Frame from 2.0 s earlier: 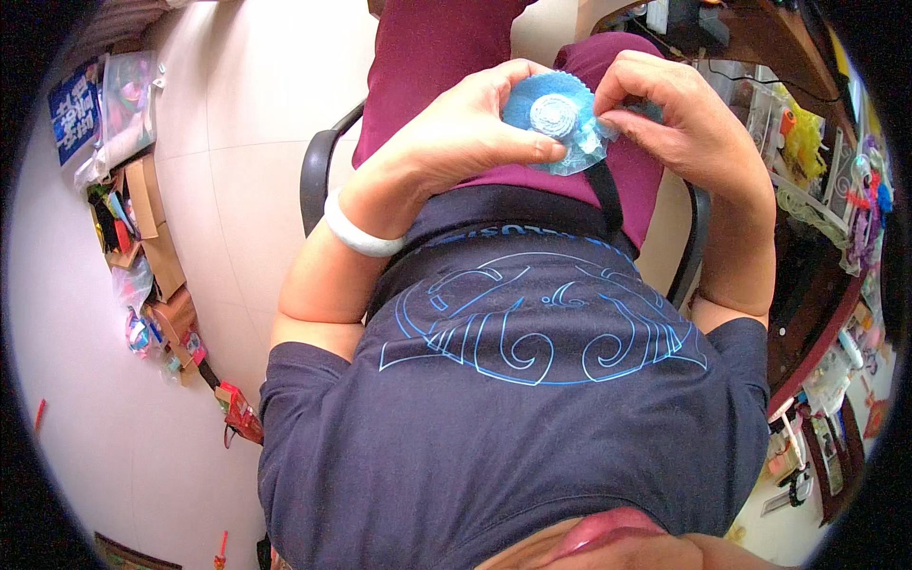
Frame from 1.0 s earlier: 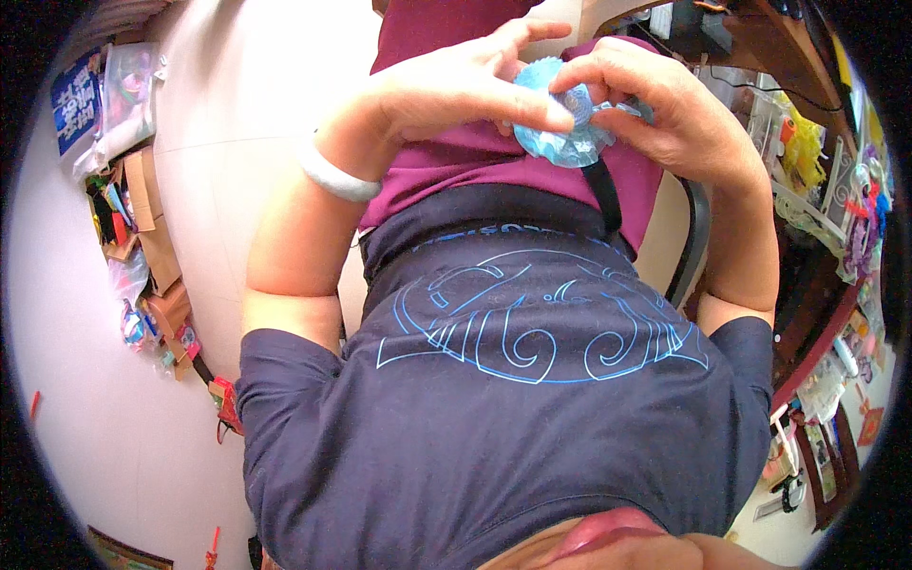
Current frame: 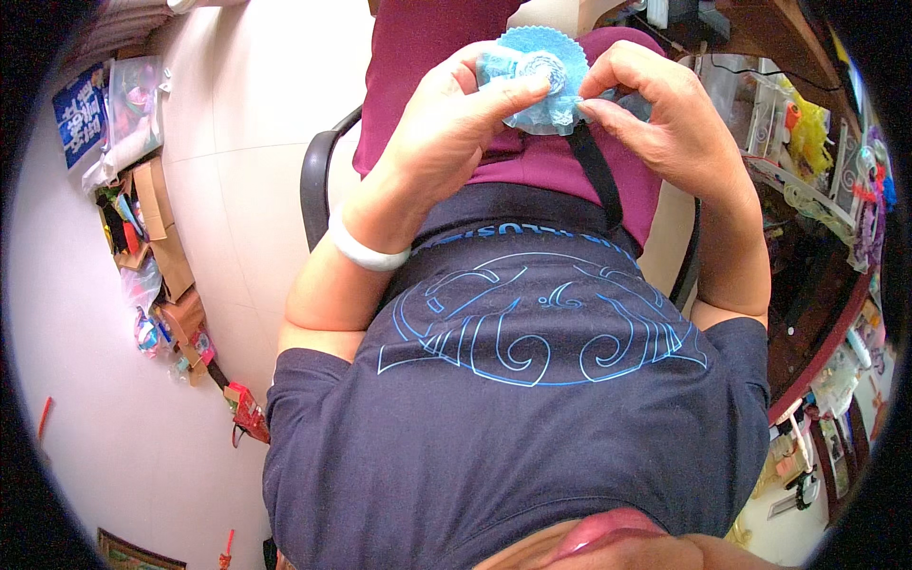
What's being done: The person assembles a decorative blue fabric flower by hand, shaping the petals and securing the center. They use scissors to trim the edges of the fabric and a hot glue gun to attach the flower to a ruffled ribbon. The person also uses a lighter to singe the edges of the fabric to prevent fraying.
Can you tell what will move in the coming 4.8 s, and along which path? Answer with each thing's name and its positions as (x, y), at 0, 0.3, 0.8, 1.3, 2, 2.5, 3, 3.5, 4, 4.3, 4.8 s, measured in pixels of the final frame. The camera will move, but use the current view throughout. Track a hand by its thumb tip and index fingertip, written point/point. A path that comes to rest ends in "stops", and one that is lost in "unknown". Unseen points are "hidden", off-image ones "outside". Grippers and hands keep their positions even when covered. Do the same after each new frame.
blue fabric flower: (537, 78) (537, 79) (549, 86) (540, 84) (542, 100) (539, 112) (540, 100) (539, 110) (534, 99) stops
blue ruffled ribbon: (631, 104) (624, 100) (616, 99) (615, 99) (617, 113) (608, 119) (611, 108) (611, 118) (603, 109) (604, 101) (599, 110)
left hand: (545, 83)/(539, 51) (543, 89)/(515, 33) (549, 95)/(540, 48) (513, 75)/(528, 53) (514, 51)/(528, 69) (525, 70)/(526, 86) (500, 69)/(517, 75) (518, 84)/(525, 85) (514, 78)/(524, 69) (508, 79)/(519, 49) (520, 101)/(516, 61)
right hand: (593, 110)/(596, 88) (586, 107)/(592, 88) (580, 102)/(554, 58) (578, 101)/(544, 58) (578, 116)/(548, 80) (578, 126)/(537, 91) (573, 113)/(541, 77) (571, 119)/(538, 80) (568, 117)/(541, 71) (567, 109)/(543, 60) (563, 112)/(546, 68)

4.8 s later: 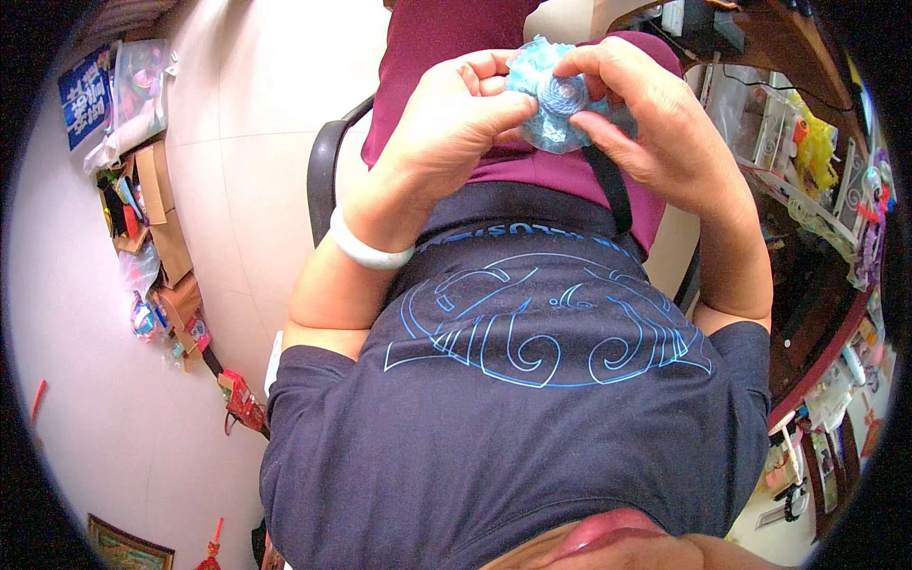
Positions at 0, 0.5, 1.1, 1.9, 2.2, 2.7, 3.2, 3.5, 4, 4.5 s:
blue fabric flower: (559, 94) (562, 85) (560, 86) (546, 76) (551, 89) (541, 80) (545, 97) (550, 102) (558, 120) (557, 129)
blue ruffled ribbon: (620, 115) (621, 107) (619, 110) (627, 120) (628, 114) (615, 123) (593, 131) (639, 120) (628, 112) (623, 134)
left hand: (541, 101)/(536, 60) (549, 109)/(544, 54) (554, 106)/(546, 56) (541, 103)/(536, 44) (548, 116)/(551, 49) (554, 116)/(539, 43) (552, 134)/(551, 59) (555, 141)/(556, 66) (550, 154)/(580, 61) (534, 159)/(584, 77)
right hand: (584, 115)/(570, 70) (589, 108)/(569, 58) (585, 108)/(568, 60) (601, 116)/(600, 94) (594, 113)/(602, 99) (593, 128)/(604, 90) (613, 127)/(612, 114) (610, 121)/(618, 105) (597, 128)/(572, 66) (591, 140)/(553, 96)

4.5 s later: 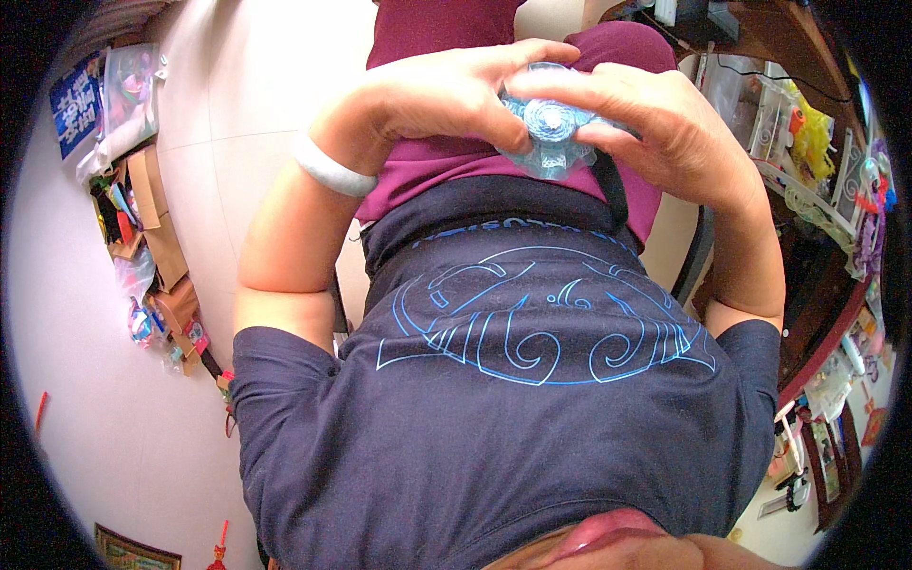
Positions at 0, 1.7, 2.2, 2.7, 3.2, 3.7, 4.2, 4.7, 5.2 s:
blue fabric flower: (550, 121) (569, 83) (554, 78) (557, 77) (555, 74) (557, 71) (560, 74) (554, 77) (554, 89)
blue ruffled ribbon: (618, 125) (624, 115) (624, 116) (622, 144) (633, 120) (632, 116) (637, 113) (638, 115) (629, 120)
left hand: (526, 153)/(577, 68) (548, 83)/(551, 65) (564, 91)/(555, 57) (567, 98)/(555, 50) (560, 100)/(550, 45) (573, 115)/(559, 38) (570, 117)/(559, 43) (564, 112)/(549, 51) (555, 118)/(541, 55)
right hand: (585, 131)/(545, 87) (590, 108)/(581, 49) (595, 118)/(586, 47) (606, 152)/(611, 122) (596, 119)/(608, 105) (597, 104)/(609, 95) (595, 105)/(606, 94) (597, 111)/(605, 98) (578, 95)/(567, 34)

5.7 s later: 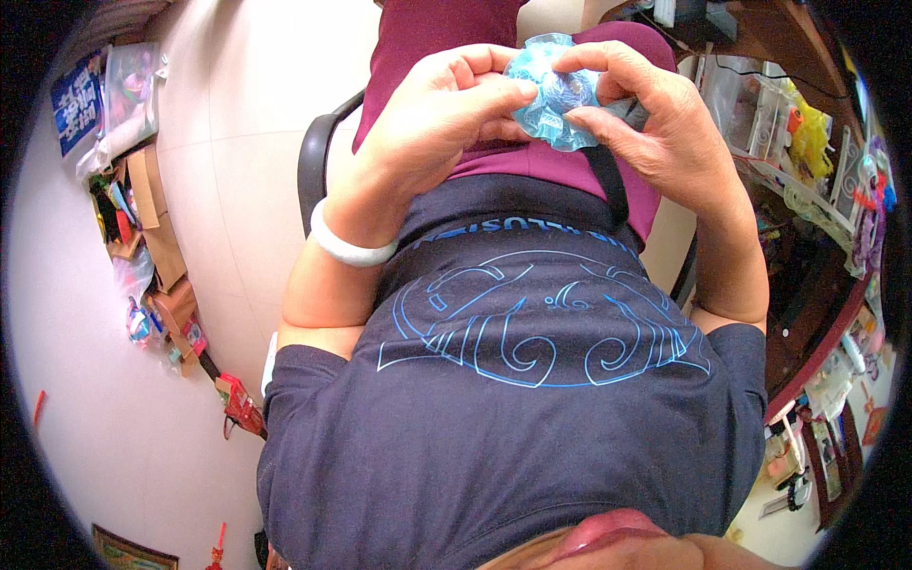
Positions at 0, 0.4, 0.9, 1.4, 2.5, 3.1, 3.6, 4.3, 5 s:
blue fabric flower: (559, 91) (560, 92) (564, 100) (555, 89) (542, 83) (551, 112) (547, 97) (553, 96) (532, 62)
blue ruffled ribbon: (627, 113) (625, 112) (623, 119) (619, 114) (610, 139) (611, 152) (603, 137) (614, 142) (578, 141)
left hand: (536, 85)/(544, 70) (539, 87)/(543, 73) (543, 66)/(548, 78) (563, 82)/(558, 69) (552, 86)/(542, 58) (562, 129)/(546, 57) (553, 102)/(552, 84) (559, 114)/(558, 97) (516, 68)/(538, 64)
right hand: (581, 115)/(565, 65) (580, 116)/(572, 62) (580, 125)/(574, 70) (579, 119)/(570, 50) (574, 67)/(570, 80) (551, 77)/(557, 92) (549, 59)/(553, 72) (541, 63)/(549, 74) (553, 72)/(542, 71)

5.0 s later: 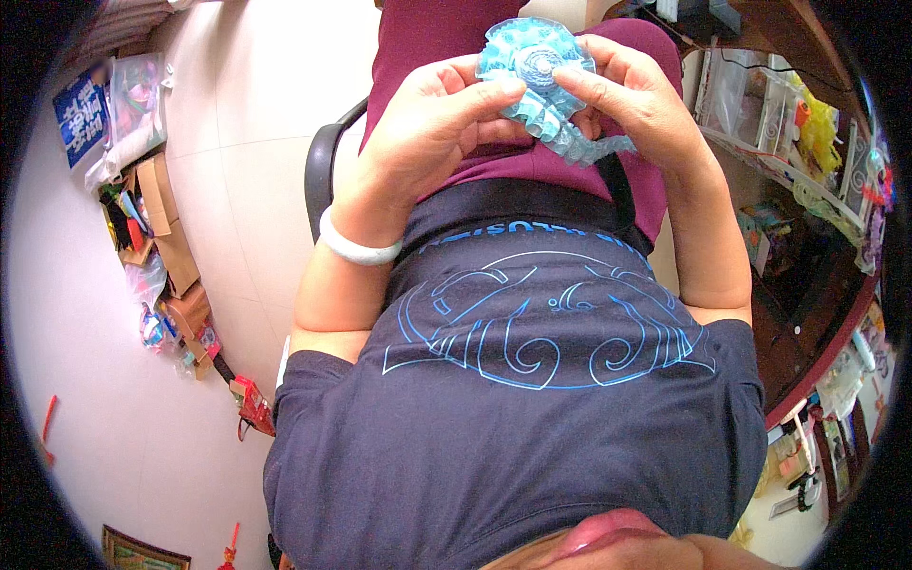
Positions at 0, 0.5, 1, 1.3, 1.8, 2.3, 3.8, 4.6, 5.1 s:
blue fabric flower: (536, 67) (542, 70) (518, 37) (526, 34) (529, 28) (554, 51) outside (506, 19) (519, 33)
blue ruffled ribbon: (584, 147) (588, 143) (566, 111) (529, 137) (520, 142) (651, 95) (575, 68) (571, 76) (610, 88)
scissors with dark blue handles: hidden hidden hidden hidden hidden hidden hidden (633, 89) (635, 113)
left hand: (519, 74)/(541, 69) (514, 74)/(534, 62) (489, 51)/(508, 35) (492, 51)/(512, 35) (493, 52)/(518, 36) (490, 44)/(537, 38) (452, 19)/outside (472, 51)/outside (483, 65)/outside
right hand: (557, 77)/(547, 75) (557, 80)/(547, 78) (563, 119)/(568, 108) (534, 155)/(540, 131) (527, 158)/(525, 128) outside/(574, 18) unknown

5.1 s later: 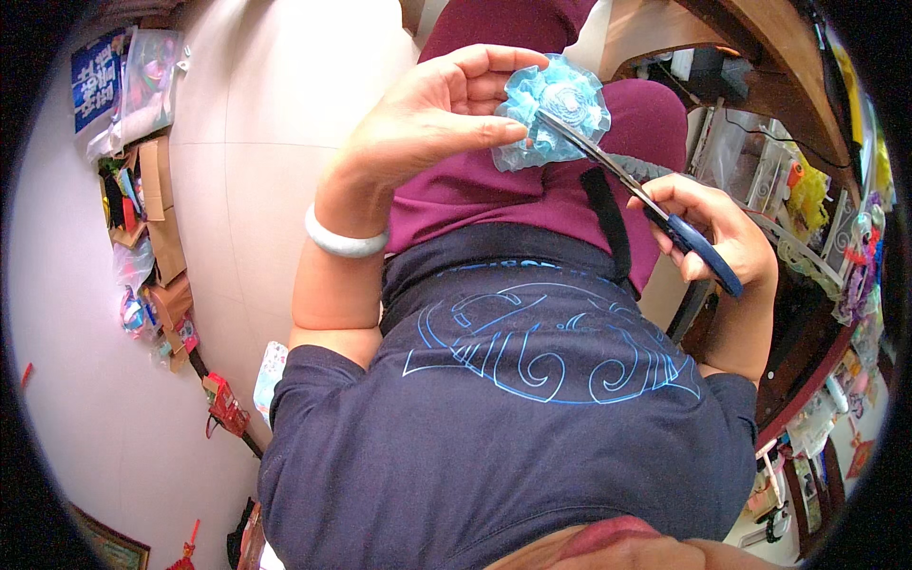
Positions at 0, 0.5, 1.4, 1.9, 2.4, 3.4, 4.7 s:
blue fabric flower: (560, 107) (572, 129) (558, 127) (553, 102) (180, 145) (572, 70) (551, 113)
blue ruffled ribbon: (628, 168) (621, 170) (625, 177) (623, 168) (440, 233) (540, 195) (540, 195)
scissors with dark blue handles: (651, 207) (636, 204) (718, 147) hidden (789, 16) (789, 16) hidden
left hand: (525, 135)/(541, 65) (544, 156)/(563, 89) (525, 150)/(528, 69) (514, 135)/(516, 43) (180, 185)/(164, 143) (555, 111)/(518, 16) (538, 102)/(543, 73)
right hand: (679, 282)/(638, 204) (651, 267)/(615, 196) (702, 203)/(689, 123) unknown

